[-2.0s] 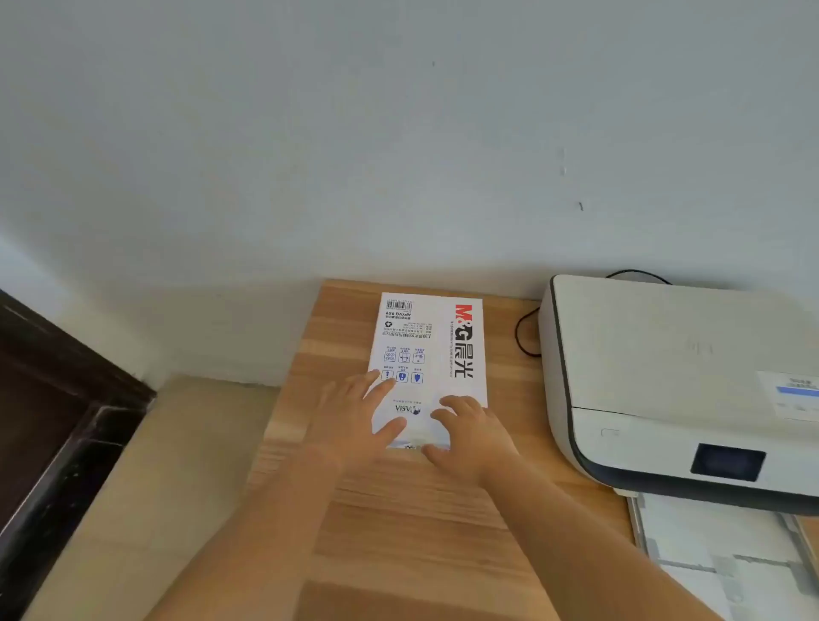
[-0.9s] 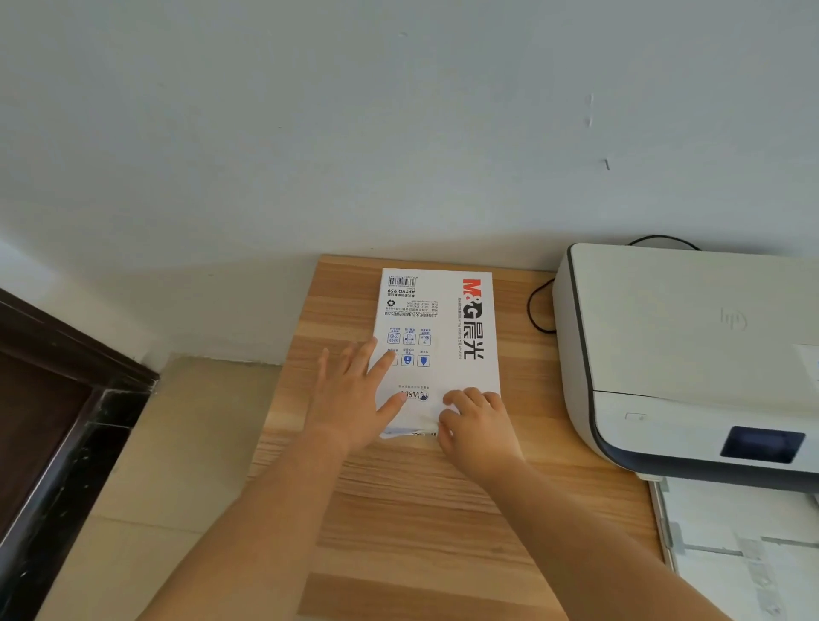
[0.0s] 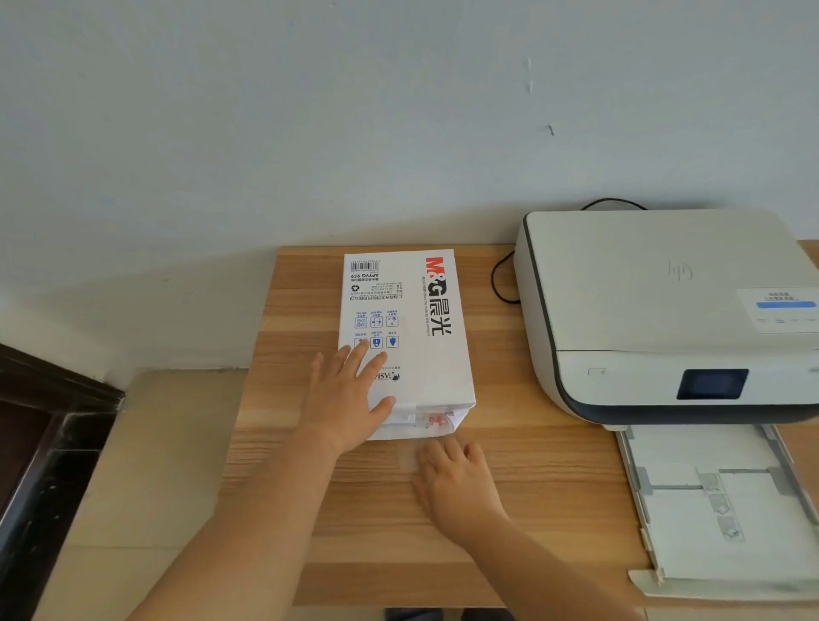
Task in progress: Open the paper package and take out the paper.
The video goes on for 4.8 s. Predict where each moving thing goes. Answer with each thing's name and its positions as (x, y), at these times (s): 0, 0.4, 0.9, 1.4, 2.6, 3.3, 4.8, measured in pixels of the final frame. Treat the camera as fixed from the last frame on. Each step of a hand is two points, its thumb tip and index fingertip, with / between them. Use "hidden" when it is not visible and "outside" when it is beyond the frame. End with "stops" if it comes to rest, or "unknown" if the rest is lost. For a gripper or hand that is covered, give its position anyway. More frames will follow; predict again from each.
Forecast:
left hand: (393, 392)/(383, 347) (397, 389)/(386, 345) (383, 400)/(373, 356) (397, 405)/(390, 357) (408, 382)/(410, 379) (405, 373)/(409, 350) (377, 404)/(389, 391)
right hand: (420, 483)/(428, 467) (445, 427)/(457, 395) (438, 414)/(466, 369) (485, 430)/(493, 385) (464, 424)/(480, 382) (425, 373)/(439, 343) (426, 372)/(439, 342)

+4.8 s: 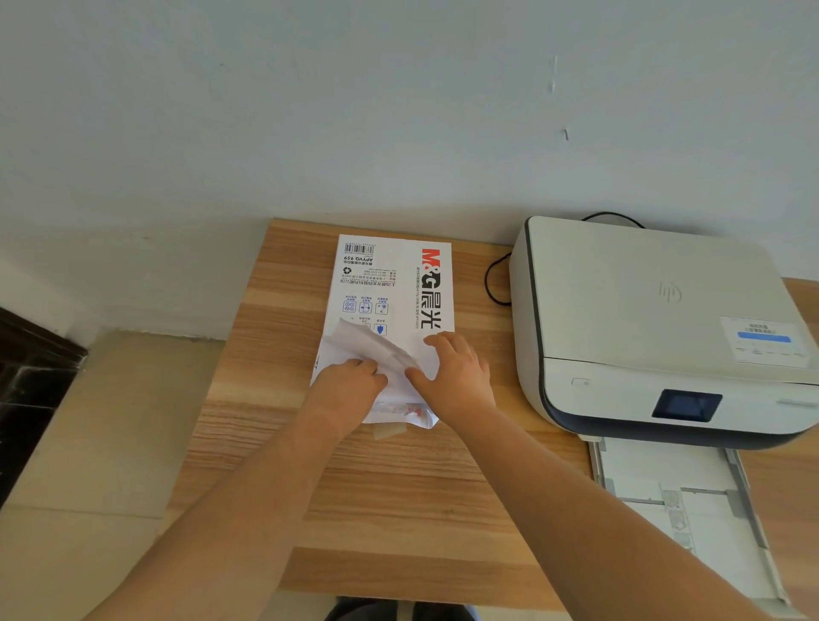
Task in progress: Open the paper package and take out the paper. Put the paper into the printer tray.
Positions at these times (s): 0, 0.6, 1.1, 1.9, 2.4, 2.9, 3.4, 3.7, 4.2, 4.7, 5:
white sheet of paper: hidden (394, 413) (393, 427) (383, 452) (384, 461) (386, 488) (386, 536) (360, 580) (368, 534) (478, 563) (536, 544)
left hand: (358, 391)/(371, 379) (337, 449)/(358, 429) (332, 479)/(356, 457) (325, 419)/(314, 411) (328, 454)/(329, 430) (320, 493)/(323, 468) (315, 533)/(315, 514) (270, 569)/(273, 549) (255, 599)/(253, 517) (366, 611)/(366, 537) (436, 596)/(427, 522)
right hand: (411, 364)/(428, 335) (415, 405)/(420, 360) (441, 415)/(453, 390) (445, 453)/(467, 425) (441, 468)/(441, 445) (445, 518)/(440, 479) (460, 569)/(453, 516) (444, 591)/(442, 569) (468, 575)/(481, 495) outside/(598, 554) (636, 610)/(648, 533)

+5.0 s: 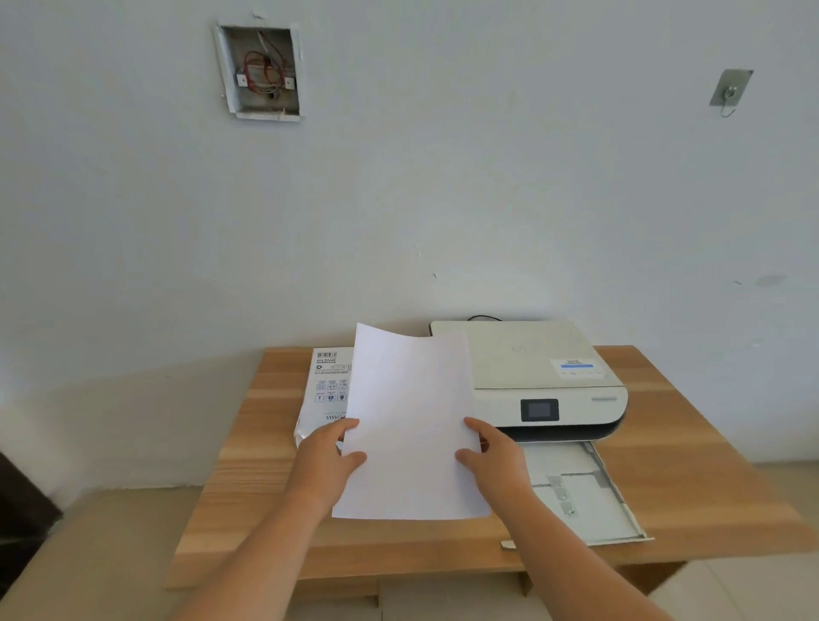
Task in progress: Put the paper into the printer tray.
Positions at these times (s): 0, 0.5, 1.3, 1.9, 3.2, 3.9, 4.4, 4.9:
white sheet of paper: (411, 423) (503, 411) (574, 431) (590, 466) (589, 521) (571, 496) (566, 486) (566, 486)
left hand: (364, 453)/(358, 419) (467, 441)/(453, 411) (541, 453)/(522, 425) (562, 488)/(543, 463) (554, 543)/(544, 531) (527, 509)/(524, 494) (522, 486)/(518, 473) (525, 491)/(519, 479)
right hand: (464, 449)/(467, 417) (557, 433)/(551, 402) (631, 451)/(623, 424) (644, 481)/(630, 458) (649, 545)/(634, 526) (621, 492)/(607, 483) (602, 467)/(594, 460) (603, 469)/(596, 463)

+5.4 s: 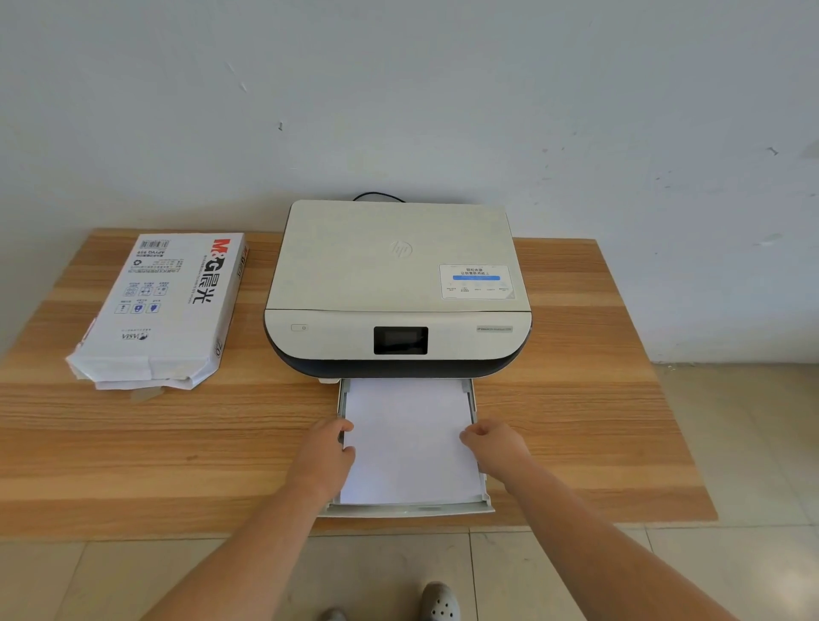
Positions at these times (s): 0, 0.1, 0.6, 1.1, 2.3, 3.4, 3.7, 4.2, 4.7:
left hand: (349, 442)/(353, 420) (349, 443)/(353, 420) (363, 486)/(386, 443) (363, 494)/(383, 428) (370, 494)/(387, 430) (368, 497)/(385, 436) (368, 497)/(384, 434) (370, 492)/(384, 432) (344, 427)/(329, 405)
right hand: (466, 432)/(466, 434) (468, 436)/(465, 440) (473, 454)/(472, 459) (440, 480)/(422, 433) (449, 493)/(426, 433) (440, 481)/(425, 427) (437, 480)/(424, 426) (437, 447)/(435, 407) (493, 414)/(495, 428)

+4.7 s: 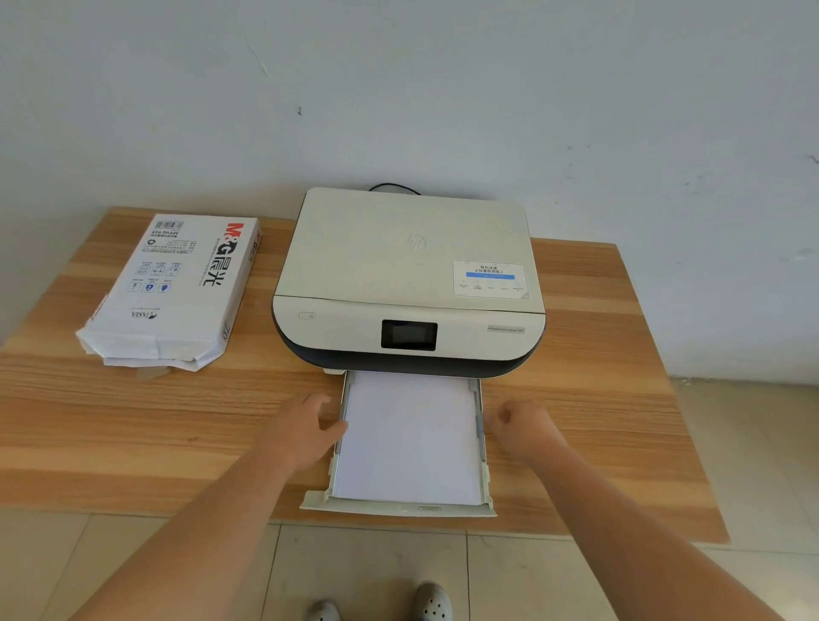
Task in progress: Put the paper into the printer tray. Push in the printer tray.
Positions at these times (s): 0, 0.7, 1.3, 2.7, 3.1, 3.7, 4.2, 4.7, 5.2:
left hand: (347, 420)/(332, 396) (349, 410)/(341, 415) (355, 409)/(344, 417) (356, 409)/(346, 412) (359, 412)/(347, 411) (356, 413)/(346, 413) (360, 414)/(347, 410) (377, 477)/(368, 438) (374, 516)/(367, 447)
right hand: (499, 417)/(501, 431) (480, 414)/(484, 430) (470, 415)/(482, 426) (474, 414)/(481, 424) (472, 413)/(479, 425) (471, 413)/(480, 420) (468, 416)/(480, 423) (435, 482)/(445, 452) (430, 518)/(439, 449)

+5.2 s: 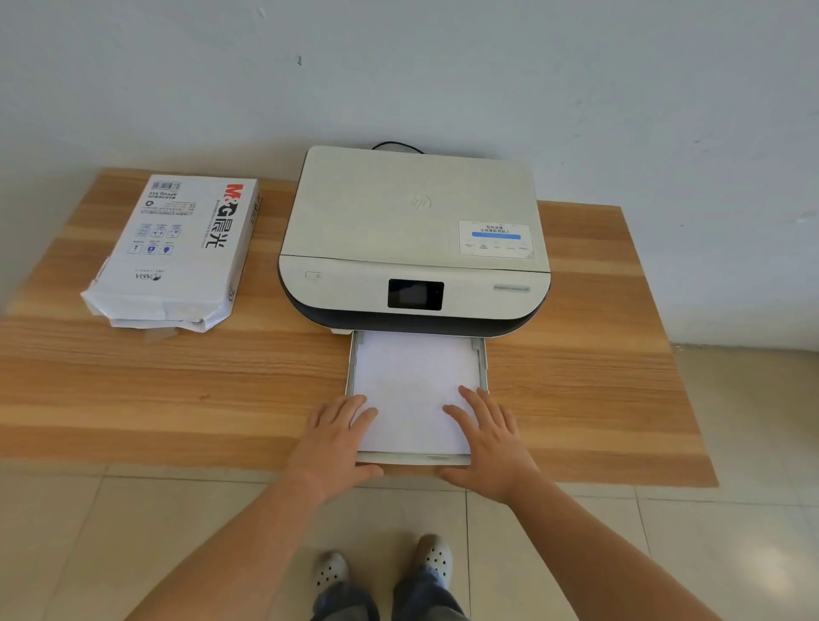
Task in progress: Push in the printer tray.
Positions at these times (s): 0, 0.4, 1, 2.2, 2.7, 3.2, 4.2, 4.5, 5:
light grey printer paper tray: (415, 399) (415, 398) (416, 390) (412, 366) (413, 351) (414, 352) (414, 341) (413, 336) (413, 333)
left hand: (384, 464)/(375, 402) (382, 454)/(373, 391) (384, 436)/(366, 367) (378, 375)/(369, 306) (369, 359)/(362, 285) (365, 359)/(367, 286) (365, 350)/(366, 287) (366, 345)/(368, 284) (368, 342)/(370, 281)
right hand: (438, 466)/(446, 403) (440, 458)/(453, 393) (441, 438)/(457, 371) (441, 386)/(458, 317) (445, 366)/(459, 294) (443, 362)/(462, 292) (450, 351)/(463, 290) (450, 346)/(463, 290) (453, 340)/(464, 291)

